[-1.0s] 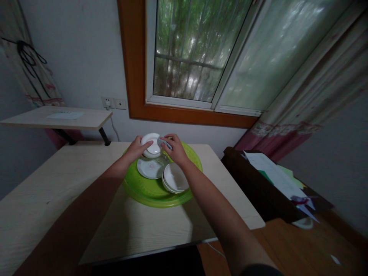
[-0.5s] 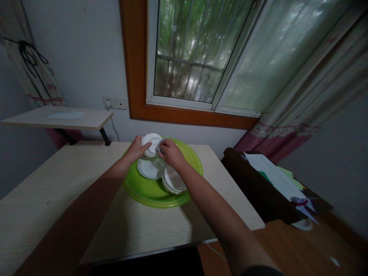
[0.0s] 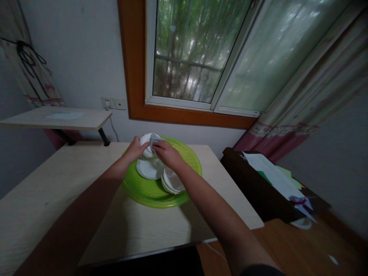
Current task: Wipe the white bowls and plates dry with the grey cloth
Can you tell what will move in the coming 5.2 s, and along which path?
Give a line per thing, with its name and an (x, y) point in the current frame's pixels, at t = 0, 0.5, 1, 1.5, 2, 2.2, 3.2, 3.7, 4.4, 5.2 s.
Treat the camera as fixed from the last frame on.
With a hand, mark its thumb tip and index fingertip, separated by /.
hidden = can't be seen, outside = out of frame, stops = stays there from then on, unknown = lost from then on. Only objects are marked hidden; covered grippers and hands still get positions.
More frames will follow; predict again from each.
grey cloth: (155, 140) (155, 144) (170, 139) (164, 144) (157, 145) (154, 148) (154, 147) (157, 147) (154, 143) (153, 142)
right hand: (156, 152)/(151, 148) (157, 153)/(154, 150) (170, 139)/(168, 137) (165, 144)/(163, 142) (159, 147)/(157, 143) (154, 153)/(152, 150) (156, 154)/(153, 150) (157, 154)/(156, 151) (155, 155)/(152, 150) (155, 154)/(151, 151)

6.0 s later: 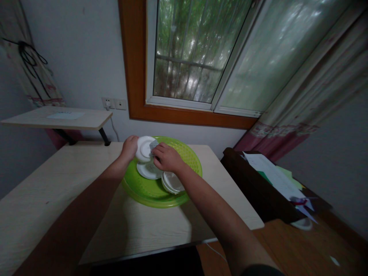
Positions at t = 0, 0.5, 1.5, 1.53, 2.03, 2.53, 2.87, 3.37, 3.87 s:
white bowl with pink flowers: (145, 149) (146, 150) (150, 151) (150, 151) (151, 154) (158, 155) (172, 165) (176, 175) (176, 174)
grey cloth: (154, 146) (157, 147) (162, 155) (162, 156) (166, 160) stops
left hand: (138, 139)/(140, 141) (140, 140)/(142, 142) (143, 138)/(145, 140) (144, 138)/(145, 140) (146, 139)/(147, 143) (142, 138)/(146, 141) (150, 146)/(150, 148) (145, 158)/(147, 157) (148, 161)/(149, 160)
right hand: (155, 159)/(152, 156) (158, 152)/(157, 149) (163, 145)/(160, 142) (162, 145)/(158, 142) (159, 153)/(160, 149) (163, 158)/(165, 153) (180, 173)/(181, 168) (186, 187)/(188, 187) (184, 194)/(183, 193)

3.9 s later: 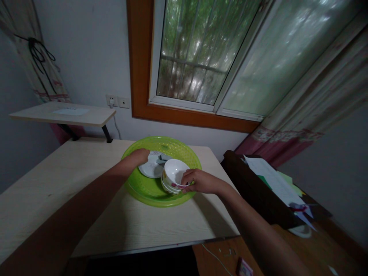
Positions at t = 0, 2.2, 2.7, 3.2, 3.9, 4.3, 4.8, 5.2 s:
grey cloth: (163, 159) (166, 155) (165, 154) (170, 148) (171, 148) (156, 149) (149, 144) (159, 140)
white plate with patterned rim: (153, 164) (155, 160) (156, 152) (159, 145) stops
left hand: (148, 159)/(149, 159) (150, 157)/(150, 157) (144, 144)/(148, 142) (147, 136)/(148, 136) (148, 136)/(150, 141) stops
right hand: (182, 194)/(182, 193) (167, 160)/(166, 150) (169, 159)/(170, 150) (172, 147)/(172, 146) (174, 139)/(177, 140) (158, 153)/(159, 152) (153, 158)/(146, 155) (156, 145)/(157, 138)

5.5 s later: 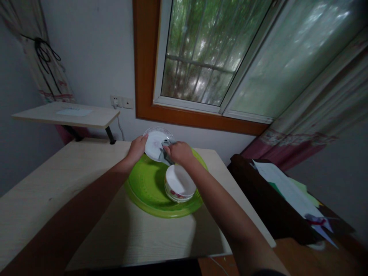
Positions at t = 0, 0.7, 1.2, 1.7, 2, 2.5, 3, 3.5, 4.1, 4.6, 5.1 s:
grey cloth: (166, 151) (154, 159) (161, 152) (166, 147) (178, 144) (171, 145) (159, 146) (170, 148) (158, 154) (166, 144) (163, 150)
left hand: (148, 135)/(150, 141) (151, 135)/(155, 139) (151, 135)/(155, 141) (151, 135)/(153, 142) (152, 136)/(154, 142) (151, 136)/(153, 142) (156, 139)/(156, 144) (150, 135)/(152, 141) (151, 135)/(153, 142) (154, 137)/(157, 143) (147, 133)/(151, 139)
right hand: (165, 148)/(171, 152) (155, 157)/(151, 150) (164, 151)/(166, 141) (174, 143)/(176, 141) (182, 136)/(187, 138) (172, 141)/(175, 138) (158, 153)/(152, 147) (167, 145)/(172, 149) (158, 155)/(151, 154) (164, 147)/(164, 141) (161, 152)/(164, 156)

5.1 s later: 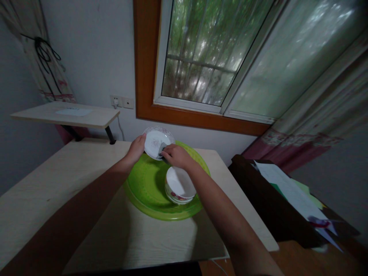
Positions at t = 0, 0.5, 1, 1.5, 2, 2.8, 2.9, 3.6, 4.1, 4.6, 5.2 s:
grey cloth: (163, 150) (158, 151) (166, 143) (163, 159) (151, 162) (161, 145) (163, 146) (156, 160) (151, 160) (157, 150) (164, 153)
white plate with patterned rim: (158, 143) (163, 147) (163, 149) (159, 145) (160, 145) (163, 150) (163, 149) (158, 143) (159, 144) (162, 151) (160, 148)
left hand: (147, 133)/(151, 139) (154, 136)/(157, 142) (155, 138)/(158, 143) (148, 135)/(151, 140) (149, 137)/(152, 140) (154, 138)/(158, 141) (154, 137)/(157, 141) (145, 133)/(149, 137) (146, 134)/(150, 138) (153, 138)/(157, 141) (149, 136)/(152, 140)
right hand: (161, 153)/(164, 157) (156, 157)/(148, 154) (163, 148)/(165, 140) (161, 153)/(169, 158) (156, 158)/(149, 157) (161, 150)/(162, 138) (163, 149)/(166, 138) (159, 153)/(166, 160) (155, 158)/(147, 158) (154, 156)/(153, 147) (162, 150)/(172, 155)

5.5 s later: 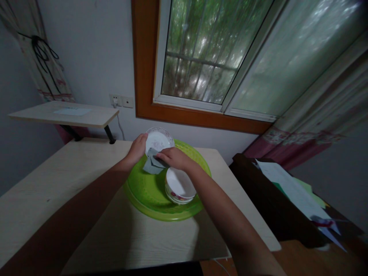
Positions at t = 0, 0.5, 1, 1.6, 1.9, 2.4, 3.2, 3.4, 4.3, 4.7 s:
grey cloth: (154, 162) (152, 155) (163, 145) (151, 157) (153, 149) (165, 142) (155, 150) (161, 140) (156, 155) (157, 145)
white plate with patterned rim: (159, 143) (161, 146) (160, 147) (161, 143) (162, 145) (162, 147) (164, 148) (163, 150) (162, 145) (164, 150)
left hand: (146, 134)/(150, 138) (149, 135)/(153, 139) (148, 134)/(152, 137) (147, 133)/(151, 137) (150, 136)/(153, 139) (151, 135)/(154, 138) (152, 136)/(156, 140) (154, 136)/(160, 139) (150, 134)/(154, 138) (153, 136)/(158, 139)
right hand: (157, 155)/(159, 159) (153, 157)/(149, 156) (163, 145)/(166, 144) (155, 157)/(152, 160) (154, 157)/(148, 151) (164, 145)/(168, 144) (155, 156)/(149, 149) (157, 152)/(157, 140) (159, 149)/(156, 157) (158, 151)/(152, 145)

